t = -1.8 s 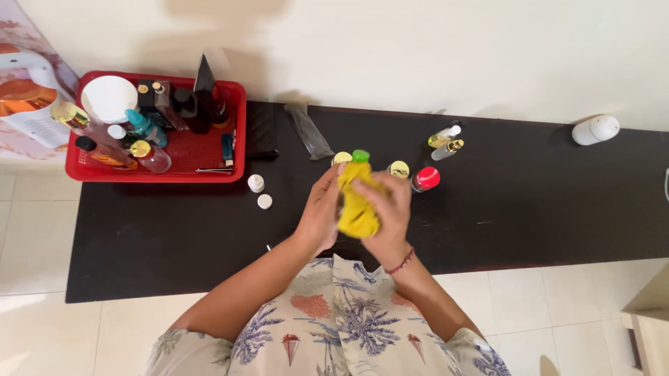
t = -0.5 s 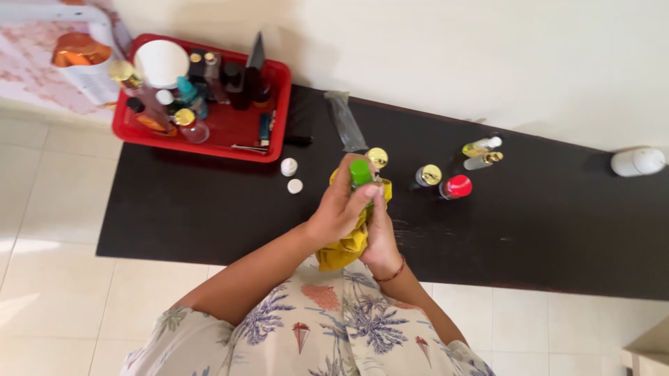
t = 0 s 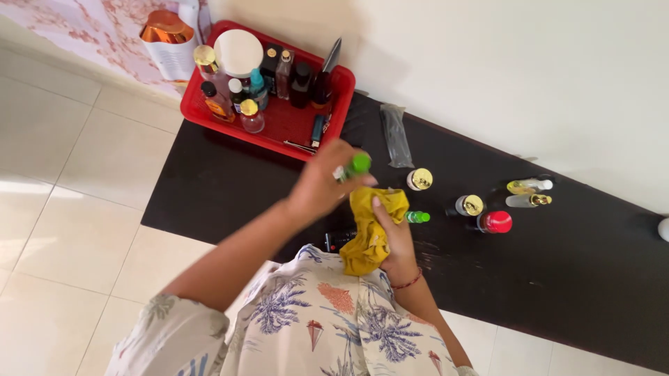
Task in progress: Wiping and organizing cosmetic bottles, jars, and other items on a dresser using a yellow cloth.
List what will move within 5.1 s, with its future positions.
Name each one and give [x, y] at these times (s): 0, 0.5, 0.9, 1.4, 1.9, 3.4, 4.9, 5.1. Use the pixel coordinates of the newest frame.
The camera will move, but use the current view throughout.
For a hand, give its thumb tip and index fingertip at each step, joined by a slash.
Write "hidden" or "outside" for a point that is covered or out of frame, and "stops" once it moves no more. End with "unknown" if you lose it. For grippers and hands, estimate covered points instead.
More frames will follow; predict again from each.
yellow cloth: [370, 230] [400, 239] [402, 243] [445, 263] [468, 270] [448, 241] [361, 231] [396, 210]
larger green bottle with green cap: [352, 168] [286, 97] stops
clear bottle with gold pump: [528, 201] [528, 201] [528, 201] [528, 201] [528, 201] [457, 200] [380, 186] [372, 211]
left hand: [372, 183]/[364, 160] [286, 110]/[285, 95] [276, 98]/[281, 88] [388, 145]/[395, 125] [428, 210]/[436, 203] [446, 197]/[460, 196] [367, 173]/[387, 175] [370, 184]/[386, 191]
right hand: [378, 202]/[373, 194] [410, 217]/[405, 211] [414, 222]/[409, 215] [461, 247]/[456, 241] [487, 258]/[483, 254] [440, 234]/[458, 220] [351, 226]/[372, 209] [377, 207]/[396, 194]

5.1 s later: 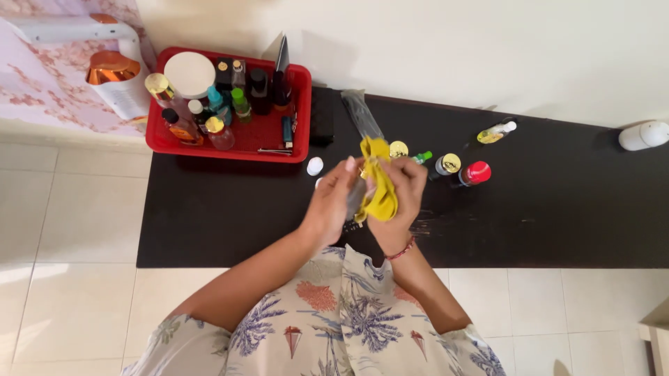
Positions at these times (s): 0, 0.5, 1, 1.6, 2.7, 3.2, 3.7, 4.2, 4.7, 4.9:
yellow cloth: [378, 185] [357, 197] [354, 246] [376, 222] [401, 245] [429, 240] [449, 205] [405, 182] [370, 216] [377, 196]
clear bottle with gold pump: [356, 193] [359, 160] [377, 200] [254, 121] [229, 122] [239, 123] stops
small slim green bottle: [420, 159] [420, 159] [420, 159] [420, 159] [420, 159] [424, 155] [427, 184] [393, 195] [375, 169] [359, 204]
left hand: [348, 166]/[365, 170] [350, 160]/[367, 160] [384, 213]/[383, 189] [270, 129]/[258, 111] [252, 119]/[230, 103] [412, 170]/[419, 154] [426, 181]/[432, 168] [393, 167]/[405, 156] [369, 150]/[381, 151] [367, 159]/[383, 154]
right hand: [360, 187]/[375, 169] [353, 197]/[365, 178] [367, 191]/[340, 194] [382, 192]/[366, 194] [413, 219]/[400, 219] [439, 224]/[431, 220] [457, 193]/[455, 184] [399, 183]/[409, 163] [362, 209]/[372, 191] [371, 195]/[383, 176]

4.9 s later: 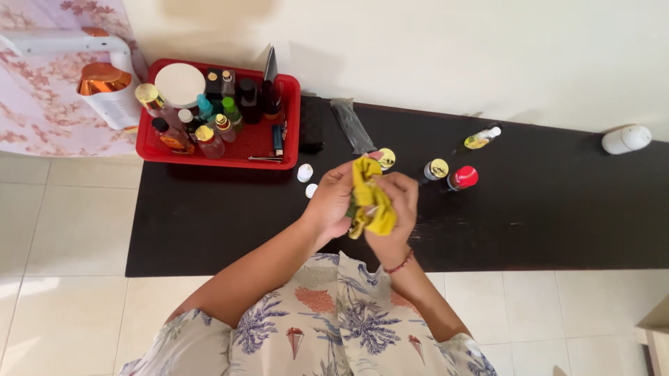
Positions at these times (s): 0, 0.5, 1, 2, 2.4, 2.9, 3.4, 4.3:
yellow cloth: [371, 198] [361, 222] [367, 206] [342, 189] [318, 219] [346, 224] [352, 228] [389, 230]
small slim green bottle: [353, 207] [362, 171] [351, 174] [329, 196] [269, 180] [179, 156] [192, 149] [214, 143]
left hand: [361, 161]/[377, 156] [354, 164]/[375, 157] [359, 175]/[365, 178] [324, 172]/[333, 161] [297, 190]/[315, 192] [198, 158]/[178, 146] [209, 152]/[197, 142] [264, 148]/[255, 136]
right hand: [365, 198]/[377, 178] [351, 219]/[362, 203] [354, 204]/[367, 184] [346, 188]/[350, 171] [312, 234]/[309, 213] [346, 214]/[346, 207] [352, 218]/[352, 212] [394, 218]/[395, 211]

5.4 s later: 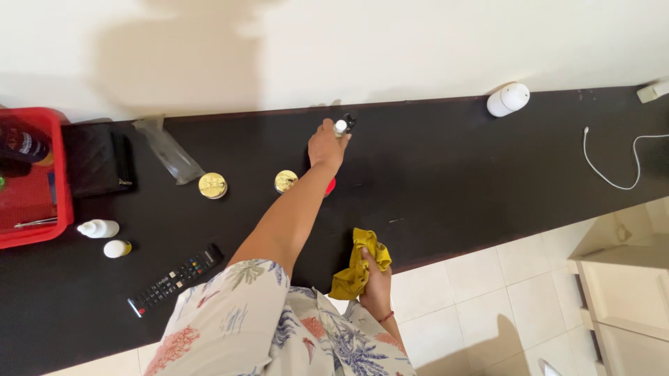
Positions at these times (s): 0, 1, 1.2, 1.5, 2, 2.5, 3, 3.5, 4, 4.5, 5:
yellow cloth: [359, 264] [214, 249] [194, 272] [172, 306] [176, 290] [165, 299] [187, 276] [142, 286] [206, 294] [224, 284] [245, 283]
yellow bottle with white cap: [338, 131] [208, 262] [179, 252] [146, 245] [154, 277] [160, 249] [156, 299] [149, 246] [151, 272] outside outside
left hand: [349, 136]/[333, 128] [207, 205]/[242, 200] [171, 215]/[222, 211] [144, 213]/[191, 209] [165, 228]/[187, 217] [145, 235]/[194, 216] [169, 262]/[201, 235] [172, 273]/[179, 231] [182, 276]/[178, 236] outside outside
right hand: [366, 250]/[367, 243] [210, 252]/[210, 231] [185, 268]/[189, 250] [160, 312]/[164, 290] [169, 294]/[175, 268] [162, 296]/[156, 283] [173, 276]/[179, 249] [140, 292]/[140, 261] [218, 245]/[199, 241] [228, 251]/[219, 246] [249, 251]/[242, 249]

